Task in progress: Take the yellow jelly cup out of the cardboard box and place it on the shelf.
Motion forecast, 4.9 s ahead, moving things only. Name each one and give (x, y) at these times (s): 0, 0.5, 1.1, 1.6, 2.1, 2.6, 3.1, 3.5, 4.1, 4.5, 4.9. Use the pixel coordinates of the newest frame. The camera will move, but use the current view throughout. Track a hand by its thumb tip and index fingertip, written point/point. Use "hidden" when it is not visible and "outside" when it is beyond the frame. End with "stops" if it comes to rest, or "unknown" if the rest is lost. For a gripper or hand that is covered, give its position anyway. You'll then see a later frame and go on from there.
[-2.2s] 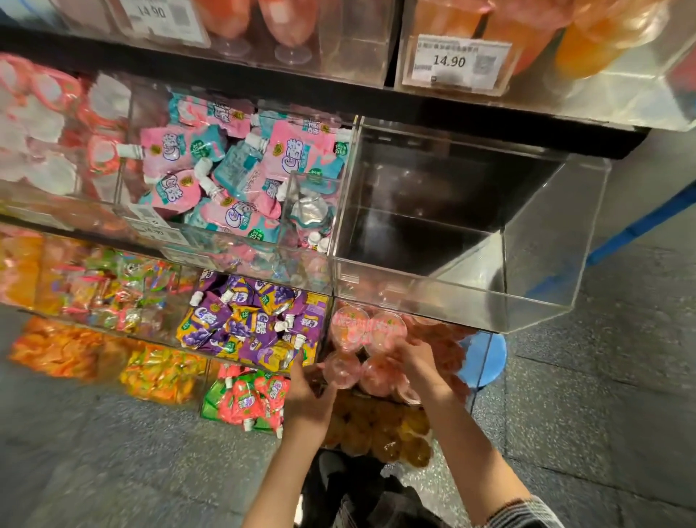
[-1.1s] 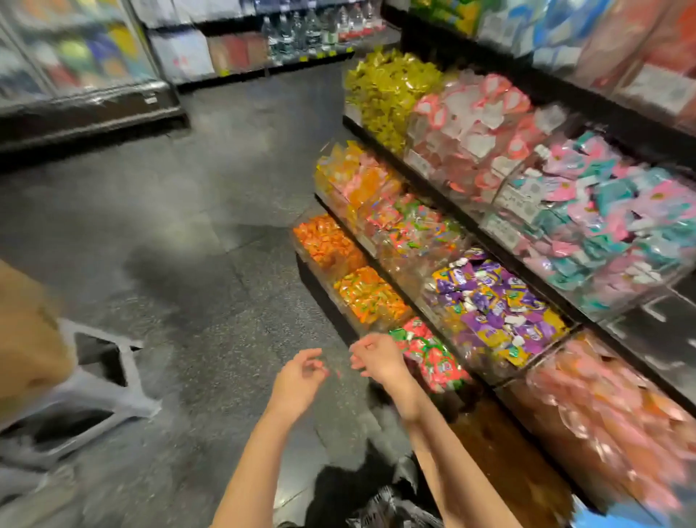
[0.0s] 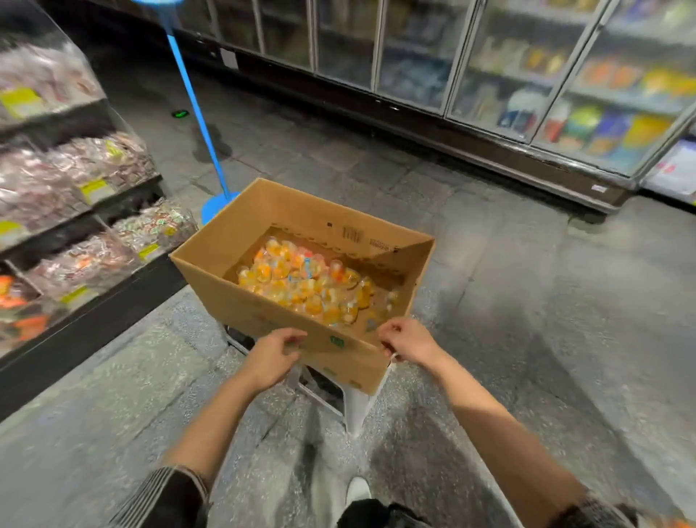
pink jelly cup: hidden (298, 258) (298, 258) (293, 259) (298, 269) (242, 270) (236, 264) (235, 263) (244, 267) (293, 259) (412, 333)
pink jelly cup: hidden (316, 262) (316, 262) (316, 262) (316, 262) (316, 262) (310, 263) (314, 264) (287, 260) (321, 254) (431, 339)
left hand: (298, 353)/(307, 334) (252, 285)/(253, 274) (239, 255)/(234, 259) (236, 253)/(230, 244) (244, 264)/(233, 251) (248, 267)/(232, 253) (244, 261)/(232, 250) (243, 259)/(231, 246) (246, 272)/(241, 251) (293, 269)/(294, 242) (397, 362)/(427, 305)
right hand: (383, 334)/(376, 335) (360, 299)/(359, 293) (295, 268)/(304, 263) (289, 268)/(298, 250) (285, 274)/(300, 260) (252, 261)/(252, 271) (309, 267)/(311, 256) (314, 267)/(321, 253) (275, 269)/(278, 266) (308, 271)/(316, 251) (416, 317)/(436, 321)

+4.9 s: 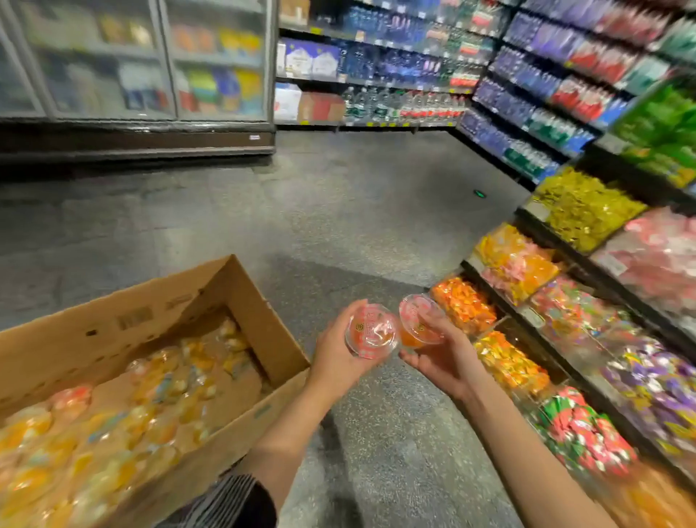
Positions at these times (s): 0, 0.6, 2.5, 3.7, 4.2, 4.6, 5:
pink jelly cup: (372, 331) outside outside outside outside stops
pink jelly cup: (421, 320) outside outside outside stops
left hand: (392, 357)/(369, 304) outside outside outside outside outside outside
right hand: (419, 316)/(401, 307) outside outside outside unknown

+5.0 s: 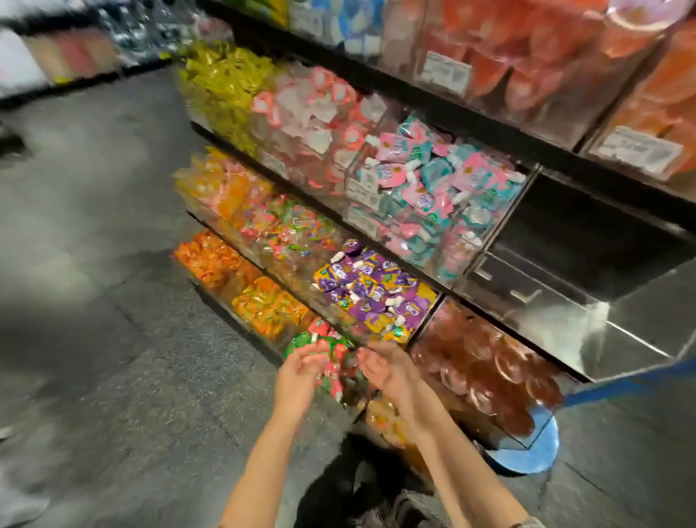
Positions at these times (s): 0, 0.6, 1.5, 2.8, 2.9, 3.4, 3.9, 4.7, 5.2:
left hand: (319, 366)/(321, 351) outside outside outside outside outside outside outside unknown
right hand: (374, 346)/(366, 348) outside outside outside outside outside outside outside unknown

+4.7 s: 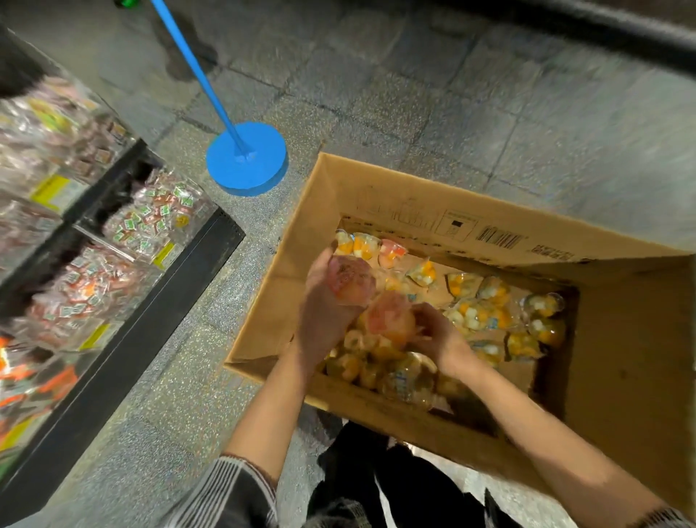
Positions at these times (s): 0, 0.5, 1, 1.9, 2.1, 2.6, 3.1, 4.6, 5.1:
pink jelly cup: (351, 280) outside hidden hidden hidden hidden hidden hidden hidden
pink jelly cup: (389, 318) outside hidden hidden hidden hidden hidden hidden hidden
left hand: (382, 301)/(336, 248) outside unknown
right hand: (404, 346)/(403, 317) outside unknown

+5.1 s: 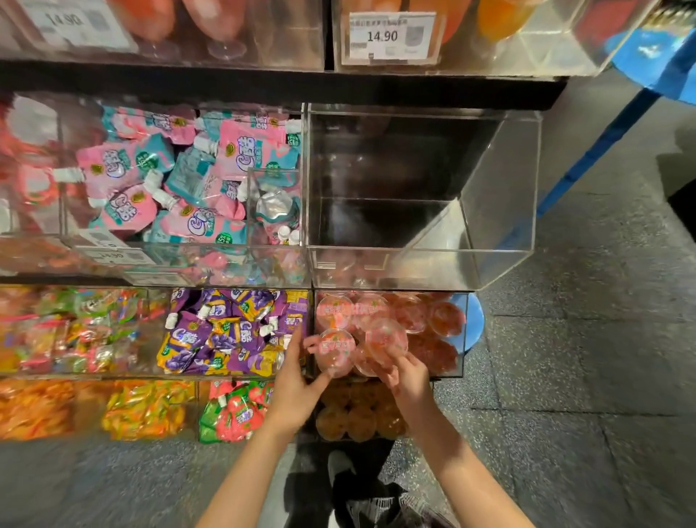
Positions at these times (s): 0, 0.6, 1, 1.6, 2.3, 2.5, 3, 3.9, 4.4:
pink jelly cup: (385, 340) (370, 357) (361, 430) hidden hidden hidden hidden hidden hidden
left hand: (336, 369)/(301, 323) (300, 390)/(273, 346) outside unknown
right hand: (385, 350)/(379, 348) (371, 355)/(375, 361) (226, 491)/(213, 513) unknown

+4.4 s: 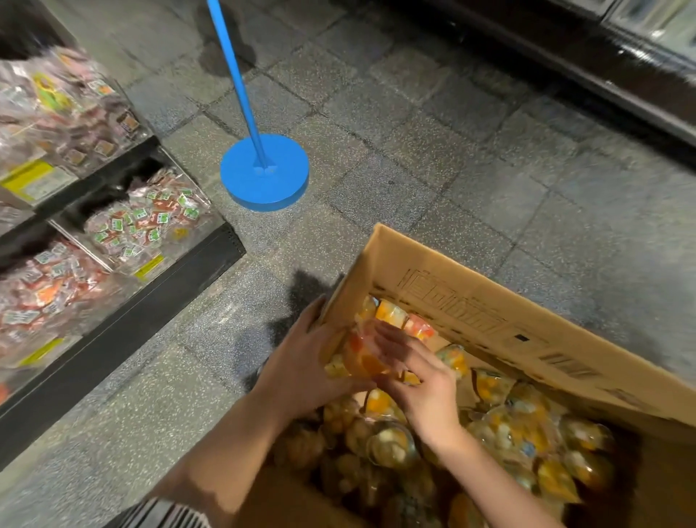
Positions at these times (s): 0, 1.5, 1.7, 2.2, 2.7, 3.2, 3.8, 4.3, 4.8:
pink jelly cup: (367, 353) (354, 368) (481, 434) hidden hidden hidden hidden hidden hidden
pink jelly cup: (418, 328) (491, 417) outside hidden hidden hidden hidden hidden hidden
left hand: (380, 391)/(362, 319) (372, 405)/(348, 330) (493, 504)/(474, 392) unknown
right hand: (370, 370)/(375, 342) (456, 439)/(512, 404) outside unknown

